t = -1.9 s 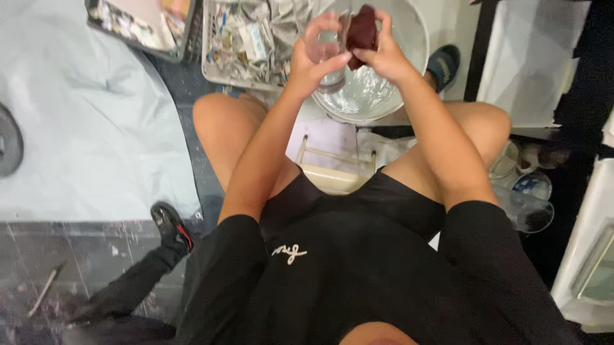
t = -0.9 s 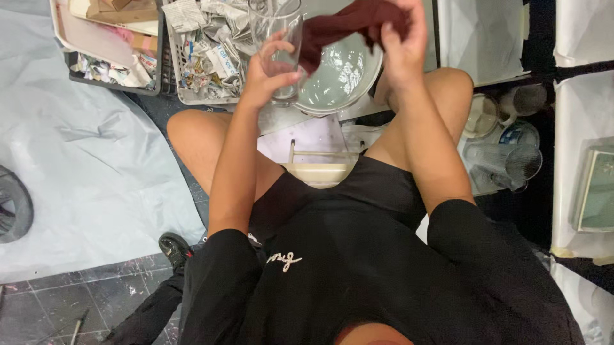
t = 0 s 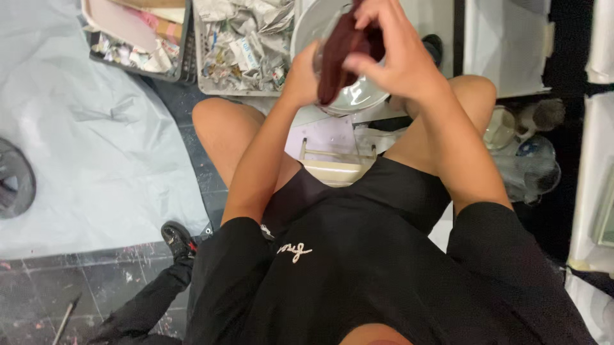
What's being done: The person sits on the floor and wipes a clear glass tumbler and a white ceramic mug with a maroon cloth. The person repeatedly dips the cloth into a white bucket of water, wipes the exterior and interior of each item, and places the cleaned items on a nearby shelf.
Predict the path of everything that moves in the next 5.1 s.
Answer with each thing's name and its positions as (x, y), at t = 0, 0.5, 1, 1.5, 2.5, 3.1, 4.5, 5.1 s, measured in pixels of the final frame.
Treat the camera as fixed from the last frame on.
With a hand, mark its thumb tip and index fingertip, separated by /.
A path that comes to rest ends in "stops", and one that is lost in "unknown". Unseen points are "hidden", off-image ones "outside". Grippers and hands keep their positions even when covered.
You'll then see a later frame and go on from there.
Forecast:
maroon cloth: (345, 50) (344, 80) (351, 59) (365, 42) (349, 51) (330, 59) (343, 128) (366, 87)
large curved clear glass: (331, 53) (346, 55) (335, 54) (342, 41) (333, 68) (309, 61) (332, 124) (331, 95)
left hand: (346, 73)/(338, 43) (337, 71)/(330, 44) (330, 52)/(331, 27) (353, 68)/(342, 41) (321, 51)/(332, 34) (293, 34)/(286, 16) (338, 111)/(339, 120) (333, 77)/(342, 83)
right hand: (351, 66)/(357, 34) (354, 82)/(349, 72) (368, 47)/(354, 46) (375, 49)/(381, 8) (345, 83)/(365, 46) (324, 96)/(338, 43) (368, 144)/(334, 118) (374, 99)/(372, 79)

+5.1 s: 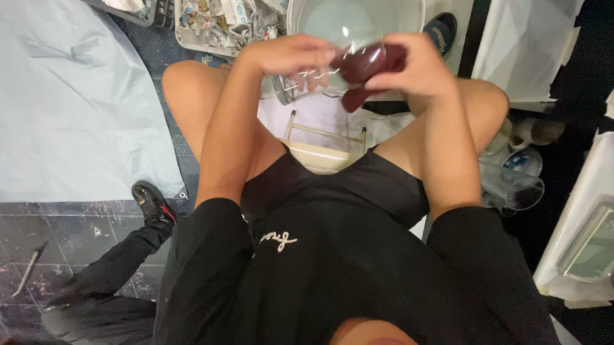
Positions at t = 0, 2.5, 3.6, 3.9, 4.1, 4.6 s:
maroon cloth: (366, 67) (478, 15) (390, 76) (383, 105) (374, 76) (332, 57)
large curved clear glass: (326, 72) (388, 22) (357, 70) (361, 82) (356, 43) (321, 38)
left hand: (331, 52)/(341, 57) (366, 72)/(370, 26) (339, 54)/(368, 35) (349, 51)/(379, 45) (341, 25)/outside outside/(314, 2)
right hand: (374, 84)/(375, 58) (471, 18)/outside (372, 93)/(360, 61) (342, 121)/(335, 66) (344, 95)/(340, 44) (327, 29)/(308, 25)

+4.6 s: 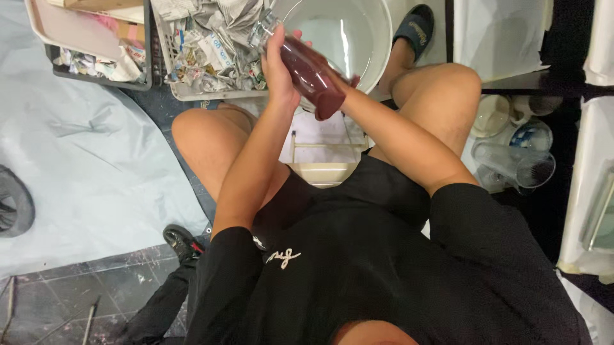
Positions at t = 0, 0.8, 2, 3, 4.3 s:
maroon cloth: (315, 77) (312, 83) (314, 85) (311, 84) (291, 57)
large curved clear glass: (297, 63) (297, 58) (270, 53) (286, 59) (280, 48)
left hand: (275, 33)/(286, 33) (270, 24)/(283, 8) (220, 30)/(237, 13) (257, 35)/(268, 15) (255, 33)/(264, 17)
right hand: (304, 53)/(286, 53) (305, 61)/(286, 55) (287, 94)/(282, 86) (298, 49)/(280, 49) (296, 80)/(291, 53)

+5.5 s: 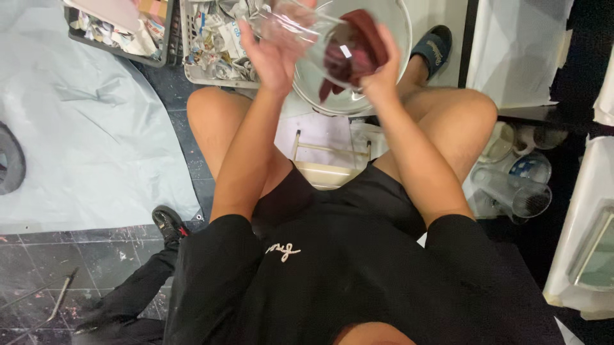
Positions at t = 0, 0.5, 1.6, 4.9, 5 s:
maroon cloth: (353, 50) (387, 35) (357, 80) (550, 189) (562, 187)
large curved clear glass: (307, 36) (338, 53) (359, 55) outside outside
left hand: (240, 18)/(293, 0) (285, 31)/(311, 52) (324, 50)/outside unknown
right hand: (351, 45)/(374, 17) (382, 32)/(385, 16) (352, 70)/(346, 59) (565, 159)/(547, 129) (578, 164)/(560, 129)

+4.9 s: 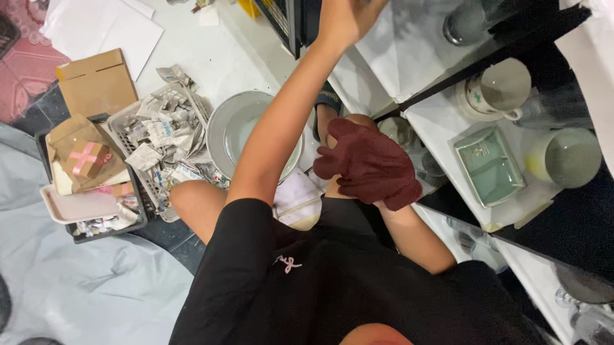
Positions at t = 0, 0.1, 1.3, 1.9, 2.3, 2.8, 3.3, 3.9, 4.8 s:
maroon cloth: (369, 165) (364, 161) (243, 143) (232, 126) (233, 137) (226, 122) (241, 151) (231, 139) (243, 158)
slim clear glass with red sticker: hidden (354, 5) (220, 143) (204, 123) (222, 128) (202, 123) (222, 148) (226, 130) (203, 150)
right hand: (359, 143)/(339, 132) (357, 144)/(336, 130) (232, 150)/(228, 149) (226, 126)/(218, 121) (231, 143)/(220, 135) (216, 137)/(208, 130) (236, 142)/(233, 147) (232, 149)/(229, 136) (229, 143)/(223, 147)

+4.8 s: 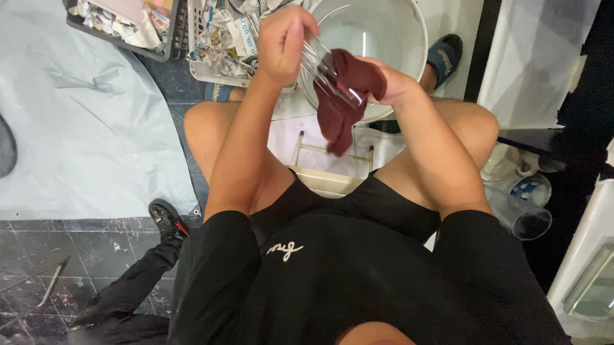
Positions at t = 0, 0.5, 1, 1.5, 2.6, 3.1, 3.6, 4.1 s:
maroon cloth: (345, 96) (344, 67) (345, 63) (322, 66) (374, 41) (346, 81) (378, 21) (356, 41)
slim clear glass with red sticker: (328, 72) (317, 45) (329, 74) hidden (338, 54) (324, 62) outside (326, 40)
left hand: (298, 20)/(311, 32) outside/(295, 13) (317, 53)/(316, 63) (319, 39)/(321, 45) (313, 19)/(322, 49) (305, 38)/(306, 31) (300, 18)/(313, 22) (313, 48)/(313, 19)
right hand: (344, 71)/(328, 66) (342, 70)/(334, 46) (358, 83)/(359, 76) (340, 87)/(335, 83) (356, 59)/(358, 50) (342, 63)/(336, 51) (359, 35)/(352, 16) (343, 59)/(348, 26)

